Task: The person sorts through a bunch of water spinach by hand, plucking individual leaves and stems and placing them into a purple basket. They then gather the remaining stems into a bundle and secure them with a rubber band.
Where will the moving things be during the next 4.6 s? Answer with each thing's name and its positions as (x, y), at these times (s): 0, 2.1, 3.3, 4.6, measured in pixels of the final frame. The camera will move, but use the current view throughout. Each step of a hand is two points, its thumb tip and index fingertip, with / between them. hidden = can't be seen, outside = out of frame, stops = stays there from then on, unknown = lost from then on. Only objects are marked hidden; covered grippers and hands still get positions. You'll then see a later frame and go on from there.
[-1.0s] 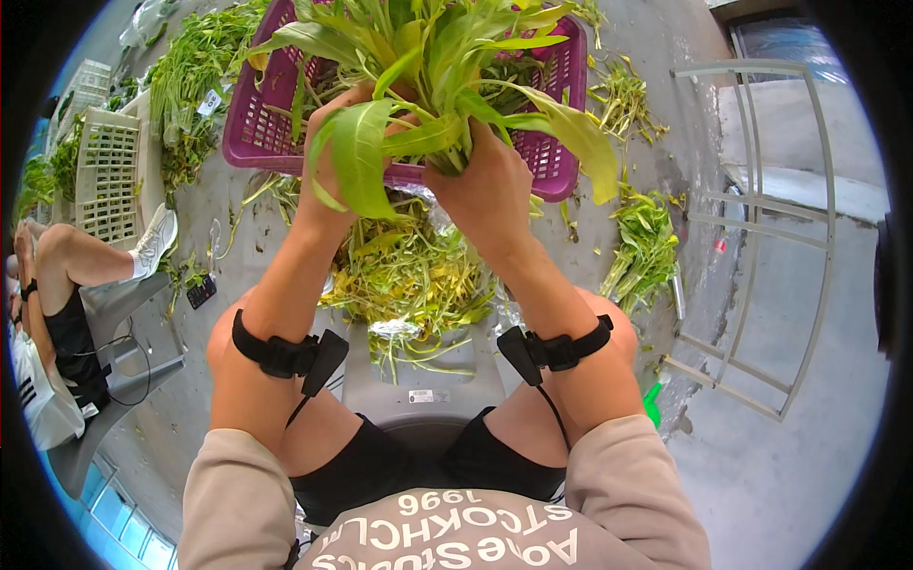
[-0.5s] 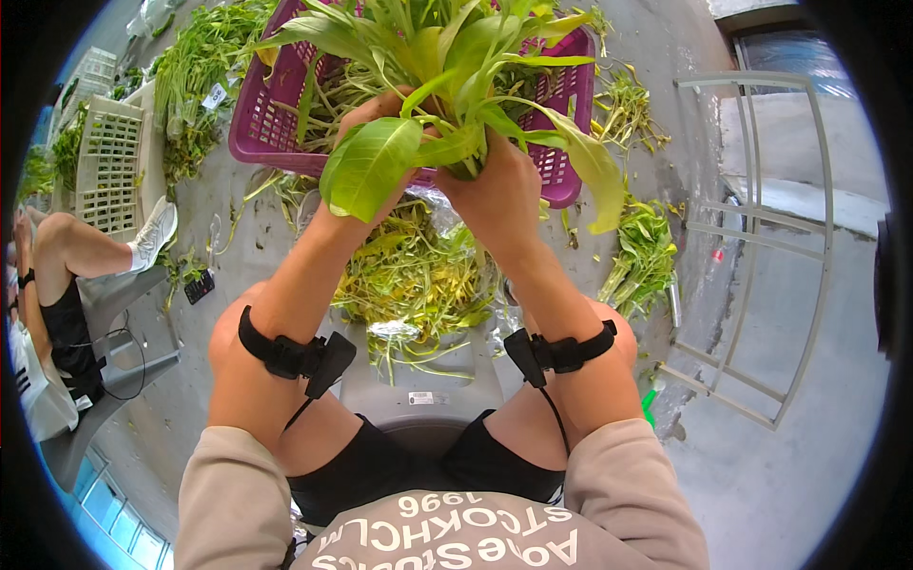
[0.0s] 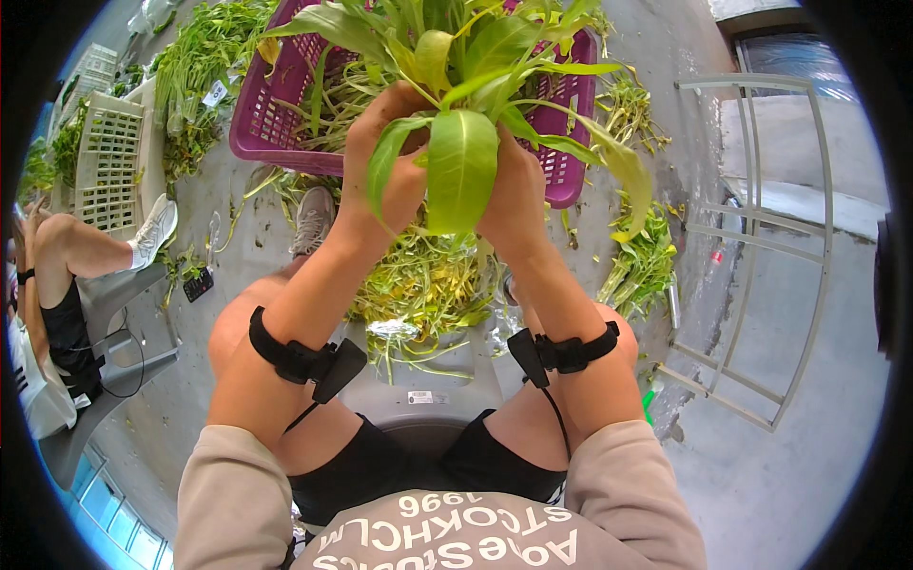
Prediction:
bunch of water spinach: (464, 100) (460, 132) stops
yellowed spinach leaf: (623, 168) hidden (454, 183) (461, 256)
left hand: (455, 136)/(439, 99) (399, 104)/(390, 91) (423, 155)/(430, 126) (429, 259)/(438, 223)
right hand: (445, 165)/(472, 125) (440, 177)/(446, 150) (444, 182)/(456, 154) (489, 176)/(497, 157)

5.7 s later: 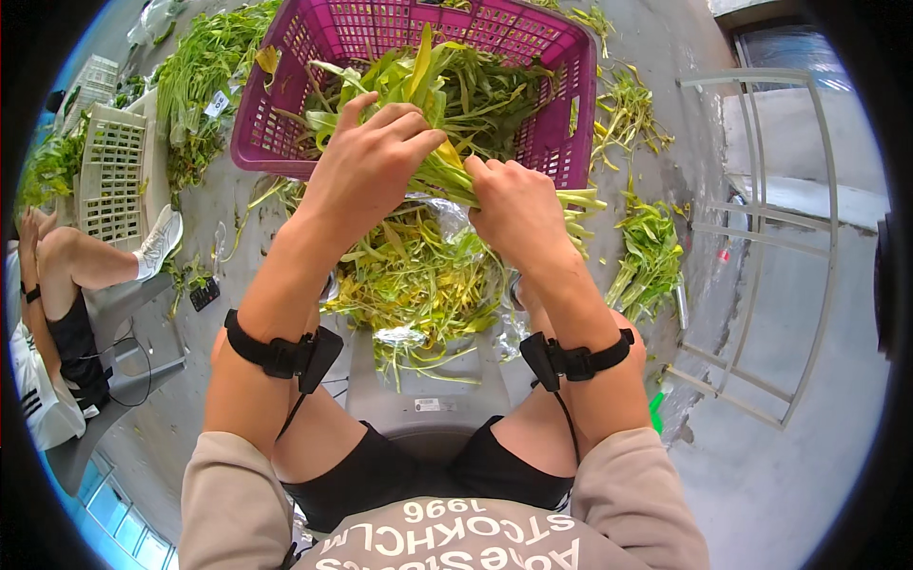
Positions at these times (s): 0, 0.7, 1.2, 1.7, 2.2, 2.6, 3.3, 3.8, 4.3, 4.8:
bunch of water spinach: (435, 160) (440, 158) (491, 116) (508, 83) (484, 90) (454, 110) (437, 160) (425, 162) (428, 171) (432, 168)
left hand: (409, 150)/(434, 138) (421, 144)/(426, 137) (367, 109)/(378, 93) (442, 199)/(448, 157) (424, 182)/(444, 148) (425, 167)/(436, 134) (428, 140)/(450, 116) (418, 127)/(424, 121) (426, 161)/(426, 148) (429, 142)/(422, 135)
right hand: (484, 197)/(480, 181) (483, 204)/(480, 182) (530, 167)/(544, 151) (520, 142)/(541, 112) (488, 155)/(516, 118) (472, 158)/(494, 116) (483, 165)/(468, 137) (473, 179)/(461, 155) (471, 181)/(451, 144) (474, 188)/(463, 157)

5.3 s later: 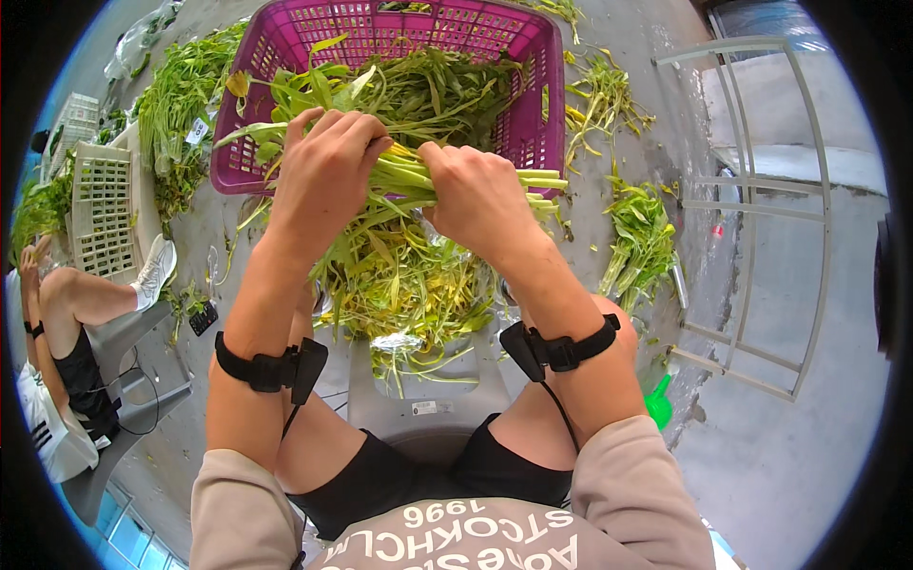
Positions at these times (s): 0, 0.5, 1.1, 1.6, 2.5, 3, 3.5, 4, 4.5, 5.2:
bunch of water spinach: (399, 171) (394, 189) (384, 197) (383, 201) (388, 204) (392, 203) (403, 142) (389, 156) (506, 79) (519, 91)
left hand: (383, 143)/(376, 138) (391, 173)/(387, 165) (392, 175)/(393, 161) (405, 186)/(402, 171) (401, 193)/(401, 180) (404, 185)/(396, 169) (256, 93)/(258, 83) (363, 136)/(359, 120) (281, 103)/(284, 86) (426, 99)/(409, 54)
right hand: (441, 193)/(439, 171) (427, 199)/(417, 176) (427, 200)/(401, 125) (433, 206)/(394, 125) (426, 206)/(393, 127) (432, 207)/(397, 124) (459, 171)/(453, 159) (450, 173)/(420, 106) (486, 116)/(464, 83) (576, 165)/(436, 74)

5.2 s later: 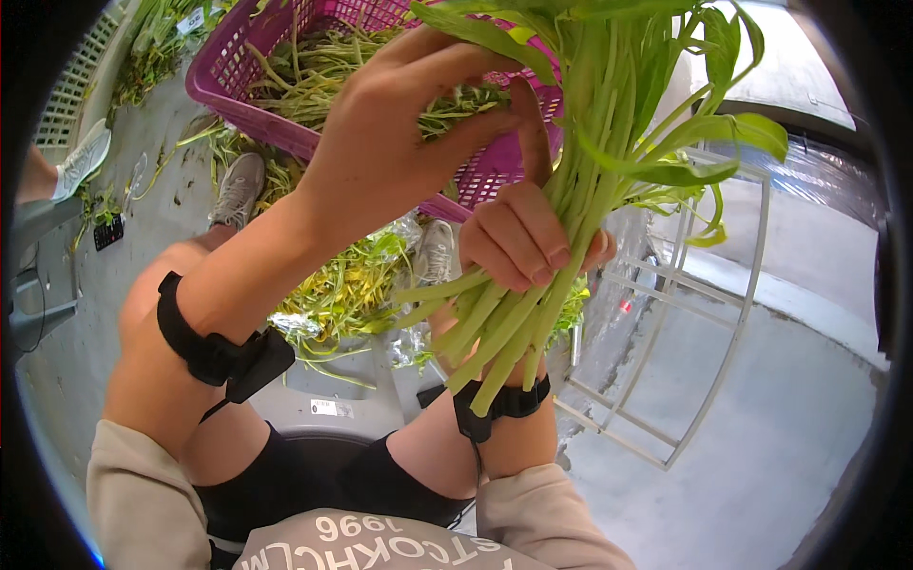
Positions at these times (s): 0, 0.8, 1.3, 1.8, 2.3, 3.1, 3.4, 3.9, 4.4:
bunch of water spinach: (599, 157) (540, 142) (539, 137) (470, 133) (412, 132) (396, 66) (386, 63) (286, 25) (302, 17)
left hand: (500, 109)/(518, 59) (476, 99)/(483, 97) (487, 116)/(467, 143) (485, 111)/(472, 131) (455, 131)/(462, 151) (437, 116)/(455, 76) (430, 132)/(448, 88) (323, 2)/(331, 11) (356, 13)/(372, 17)
right hand: (615, 243)/(523, 91) (577, 199)/(492, 98) (548, 172)/(502, 152) (463, 171)/(438, 153) (417, 152)/(377, 172) (346, 234)/(350, 193) (332, 236)/(342, 184) (460, 134)/(388, 125) (436, 149)/(383, 131)

